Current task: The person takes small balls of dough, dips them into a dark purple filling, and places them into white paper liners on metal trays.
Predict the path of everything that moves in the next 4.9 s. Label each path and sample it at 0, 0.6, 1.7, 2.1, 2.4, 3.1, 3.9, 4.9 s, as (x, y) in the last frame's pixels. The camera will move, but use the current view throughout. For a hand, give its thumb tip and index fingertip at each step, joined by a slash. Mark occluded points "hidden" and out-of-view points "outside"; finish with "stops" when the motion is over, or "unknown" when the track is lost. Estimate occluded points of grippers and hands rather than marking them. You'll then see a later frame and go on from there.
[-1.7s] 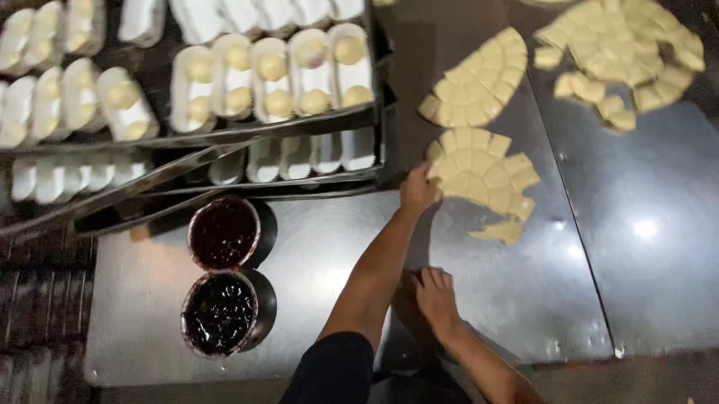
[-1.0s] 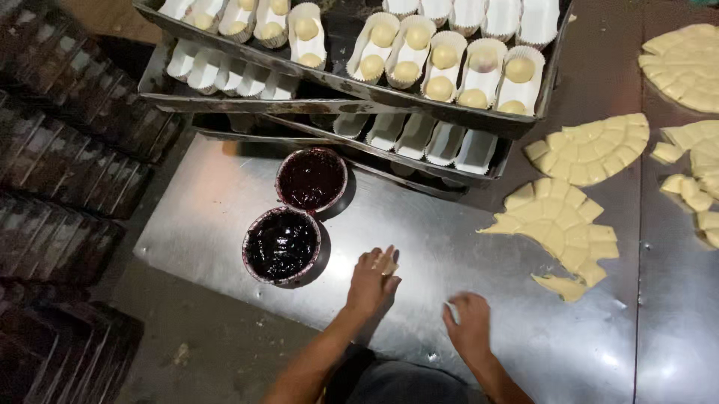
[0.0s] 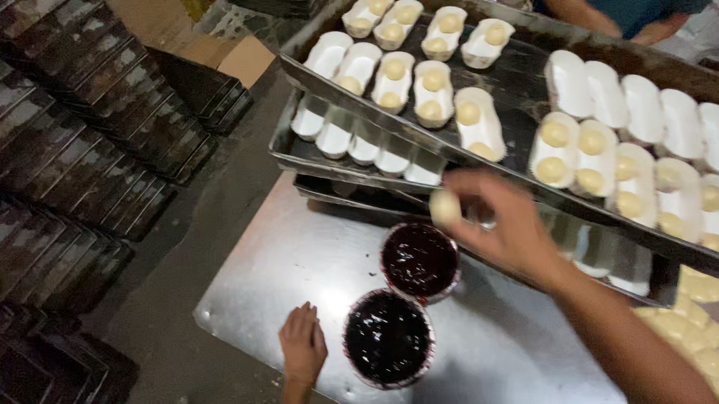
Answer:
pale dough ball: (445, 206) (383, 64) stops
pale dough ball: (410, 362) (315, 323) outside (383, 384) outside outside hidden hidden
pale dough ball: (625, 352) (625, 352) (625, 352) (625, 352) (625, 352) (625, 352) (626, 355) (513, 400)
left hand: (316, 322)/(314, 307) (313, 328)/(309, 311) outside outside/(352, 386) outside outside (692, 403)/(702, 386) outside
right hand: (453, 225)/(456, 191) (361, 45)/(368, 41) outside (394, 388)/(382, 383) outside outside outside outside

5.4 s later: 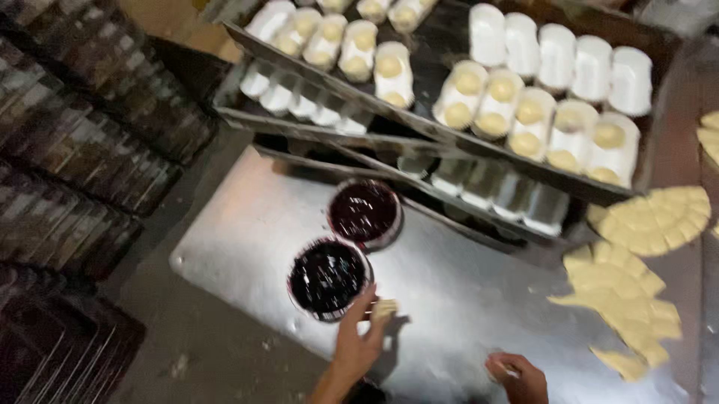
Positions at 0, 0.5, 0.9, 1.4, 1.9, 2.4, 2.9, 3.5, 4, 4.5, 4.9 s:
pale dough ball: (511, 371) (271, 20) (282, 51) stops
pale dough ball: (384, 307) (278, 281) (274, 279) (423, 297) (385, 353) (380, 265) (407, 286) (472, 298) outside (506, 373) (483, 346)
pale dough piece: (622, 362) (622, 362) (622, 362) (622, 362) (622, 362) (622, 362) (622, 362) (622, 362) (622, 362) (633, 384) (536, 342)
left hand: (382, 315)/(376, 289) (267, 277)/(265, 269) (260, 274)/(255, 263) (406, 304)/(404, 297) (340, 307)/(362, 337) (299, 290)/(315, 292) (404, 290)/(410, 279) (531, 328)/(531, 305) outside/(611, 397) (657, 403)/(668, 398) (560, 358)/(559, 351)
right hand: (500, 358)/(494, 351) (257, 20)/(261, 1) (267, 5)/(291, 22) (398, 290)/(400, 284) (388, 326)/(382, 345) (365, 257)/(354, 253) (420, 333)/(423, 312) (548, 356)/(565, 348) outside outside/(590, 401) outside

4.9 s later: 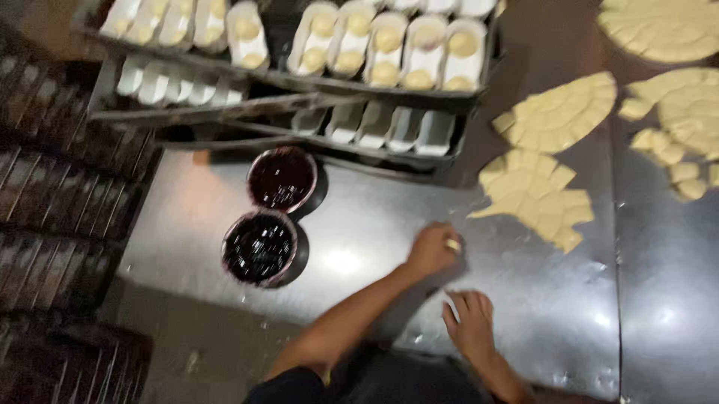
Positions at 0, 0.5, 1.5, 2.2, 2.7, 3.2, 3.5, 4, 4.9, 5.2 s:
pale dough ball: (423, 263) (402, 243) outside stops
pale dough piece: (453, 244) (344, 286) hidden (328, 269) (277, 201) (296, 243) (410, 221) (426, 245) hidden hidden
left hand: (454, 251)/(453, 245) (321, 285)/(326, 280) (184, 242)/(182, 235) (265, 224)/(291, 259) (214, 262)/(233, 261) (250, 242)/(275, 237) (399, 224)/(403, 208) (421, 243)/(426, 234) (501, 178)/(507, 160) (497, 179)/(497, 171)
right hand: (452, 309)/(453, 294) (349, 249)/(352, 232) outside (300, 253)/(306, 269) (273, 208)/(266, 207) (292, 228)/(292, 221) (408, 254)/(431, 232) (448, 277)/(459, 264) (480, 281)/(482, 270) (458, 295)/(460, 287)

